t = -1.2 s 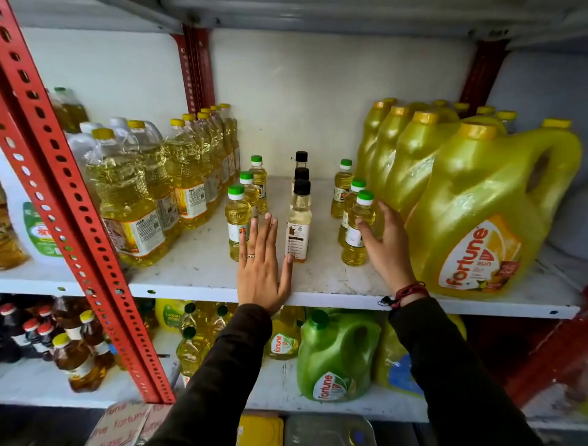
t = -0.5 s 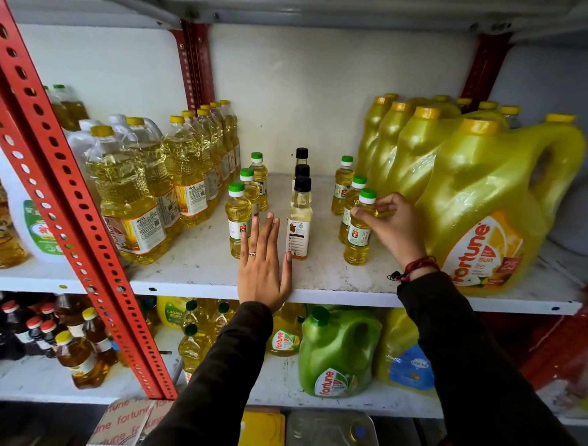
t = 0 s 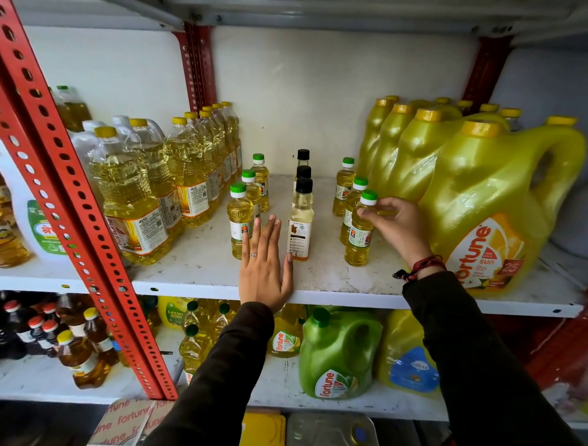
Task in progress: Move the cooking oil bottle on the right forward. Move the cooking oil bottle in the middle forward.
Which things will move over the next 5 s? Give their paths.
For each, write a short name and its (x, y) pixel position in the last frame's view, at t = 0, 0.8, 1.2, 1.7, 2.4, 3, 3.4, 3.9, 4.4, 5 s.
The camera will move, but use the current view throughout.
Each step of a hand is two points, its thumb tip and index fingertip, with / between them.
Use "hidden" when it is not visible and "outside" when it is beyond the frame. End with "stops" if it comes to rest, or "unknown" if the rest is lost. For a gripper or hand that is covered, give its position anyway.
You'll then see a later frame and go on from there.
small green-capped oil bottle: (360, 231) (361, 233) (369, 248) (372, 253) (374, 249) stops
small black-capped oil bottle: (300, 223) (300, 223) (300, 223) (300, 223) (300, 223) (301, 224) (299, 224) (299, 229) (302, 247) (301, 248)
right hand: (357, 210)/(369, 204) (356, 211)/(364, 206) (363, 222)/(373, 218) (367, 226)/(379, 223) (330, 196)/(340, 173) (297, 209)/(307, 202) (294, 206)/(304, 201) (296, 207)/(303, 205) (299, 221)/(306, 218) (295, 225)/(308, 220)

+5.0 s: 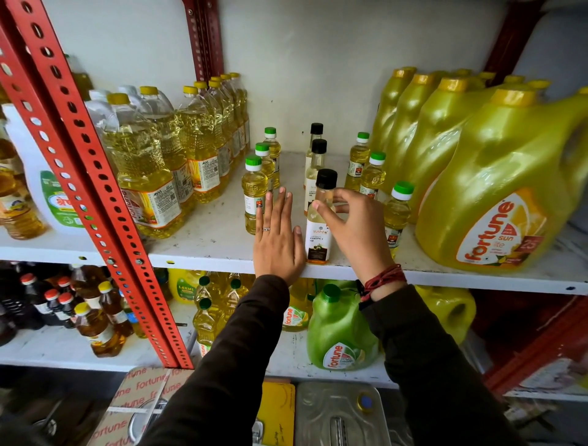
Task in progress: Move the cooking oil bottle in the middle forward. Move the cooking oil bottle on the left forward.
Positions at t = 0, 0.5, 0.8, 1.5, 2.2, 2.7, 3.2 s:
small green-capped oil bottle: (254, 196) (254, 196) (254, 196) (254, 197) (250, 198) (252, 200) (244, 214)
left hand: (296, 226)/(285, 192) (282, 232)/(274, 199) (232, 228)/(223, 197) stops
right hand: (315, 198)/(326, 194) (310, 198)/(334, 180) (278, 154)/(305, 128) (250, 181)/(258, 172) (239, 180)/(255, 176) (238, 187)/(250, 178) (226, 197)/(248, 189)

